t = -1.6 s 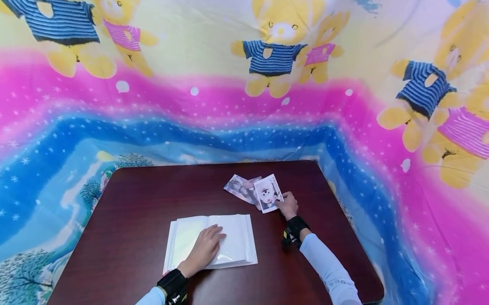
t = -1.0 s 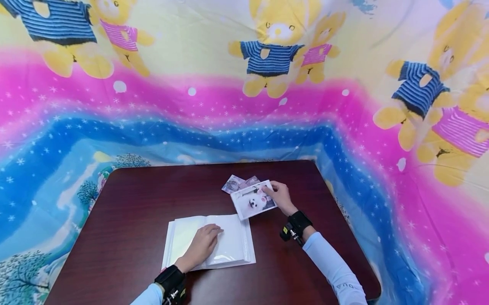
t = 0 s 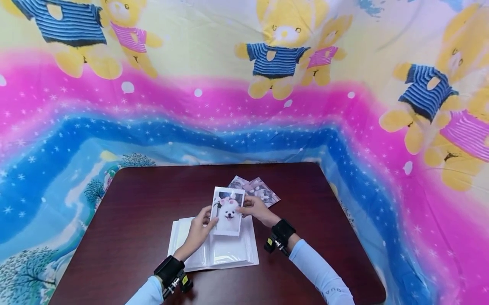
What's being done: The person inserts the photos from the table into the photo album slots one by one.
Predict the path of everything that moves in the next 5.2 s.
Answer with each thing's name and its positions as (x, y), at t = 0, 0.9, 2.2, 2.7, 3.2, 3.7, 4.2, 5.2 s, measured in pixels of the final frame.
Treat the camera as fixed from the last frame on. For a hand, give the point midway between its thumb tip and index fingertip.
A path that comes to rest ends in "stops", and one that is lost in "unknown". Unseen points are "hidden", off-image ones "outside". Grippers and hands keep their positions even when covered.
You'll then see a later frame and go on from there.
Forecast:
white-bordered puppy photo: (228, 211) (228, 191) (228, 199) (225, 207) (224, 208) (225, 216) (226, 230) hidden
left hand: (216, 214) (227, 231) (227, 232) (227, 235) (232, 251) (234, 252) (235, 252) (198, 213)
right hand: (237, 208) (238, 193) (240, 199) (235, 193) (229, 190) (230, 198) (231, 207) (203, 223)

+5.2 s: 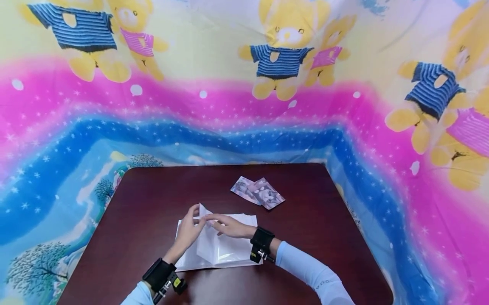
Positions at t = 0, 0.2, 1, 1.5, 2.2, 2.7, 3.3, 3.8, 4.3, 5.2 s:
mauve gray-and-white cat photo: (267, 194) (267, 194) (267, 194) (267, 194) (264, 192) (265, 192) (266, 191) (262, 190) (252, 207) (236, 215)
left hand: (203, 212) (193, 216) (186, 226) (210, 232) (238, 245) (239, 246) (238, 246) (237, 245) (227, 223) (224, 224)
right hand: (207, 222) (203, 230) (219, 230) (239, 226) (276, 194) (276, 196) (277, 196) (273, 191) (259, 195) (241, 204)

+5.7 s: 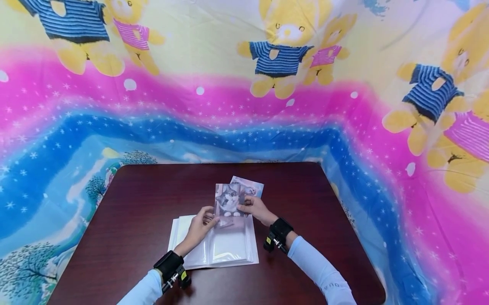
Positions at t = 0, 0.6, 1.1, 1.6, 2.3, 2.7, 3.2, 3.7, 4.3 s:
mauve gray-and-white cat photo: (230, 200) (231, 191) (229, 191) (229, 195) (226, 200) (225, 201) (225, 210) (226, 224) (226, 234)
left hand: (216, 215) (228, 229) (228, 230) (228, 230) (228, 235) (231, 249) stops
right hand: (241, 207) (239, 194) (237, 195) (242, 200) (234, 186) (231, 185) (234, 190) (233, 201) (233, 210)

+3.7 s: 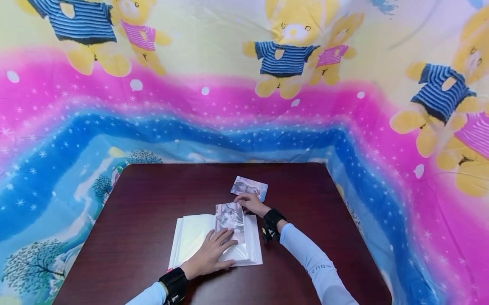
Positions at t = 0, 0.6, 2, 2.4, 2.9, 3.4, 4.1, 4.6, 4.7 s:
mauve gray-and-white cat photo: (230, 224) (230, 234) hidden hidden hidden hidden hidden hidden hidden
pink and blue kitten photo: (250, 188) (250, 188) (250, 188) (250, 188) (250, 188) (251, 188) (254, 185) (248, 200) (248, 204)
left hand: (236, 253) (236, 252) (190, 227) (200, 232) (233, 243) (237, 250) (237, 250) (225, 245) (223, 240)
right hand: (237, 201) (237, 210) (237, 223) (241, 223) (257, 206) (267, 200) (269, 193) (264, 190) (262, 191)

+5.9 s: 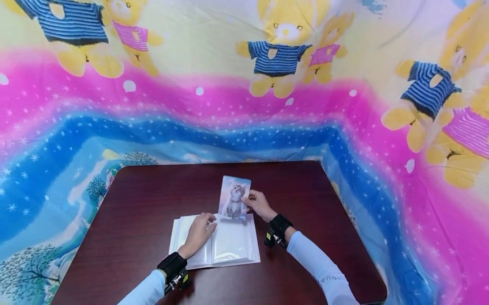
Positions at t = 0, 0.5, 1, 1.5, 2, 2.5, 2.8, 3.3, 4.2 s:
pink and blue kitten photo: (235, 197) (231, 189) (228, 196) (231, 197) (229, 199) (228, 203) (226, 203) (226, 215) (227, 232)
left hand: (216, 222) (231, 233) (230, 234) (231, 233) (230, 232) (230, 233) (229, 235) (229, 255) (228, 256)
right hand: (243, 201) (238, 191) (236, 199) (239, 199) (238, 202) (235, 199) (234, 184) (231, 196) (233, 211)

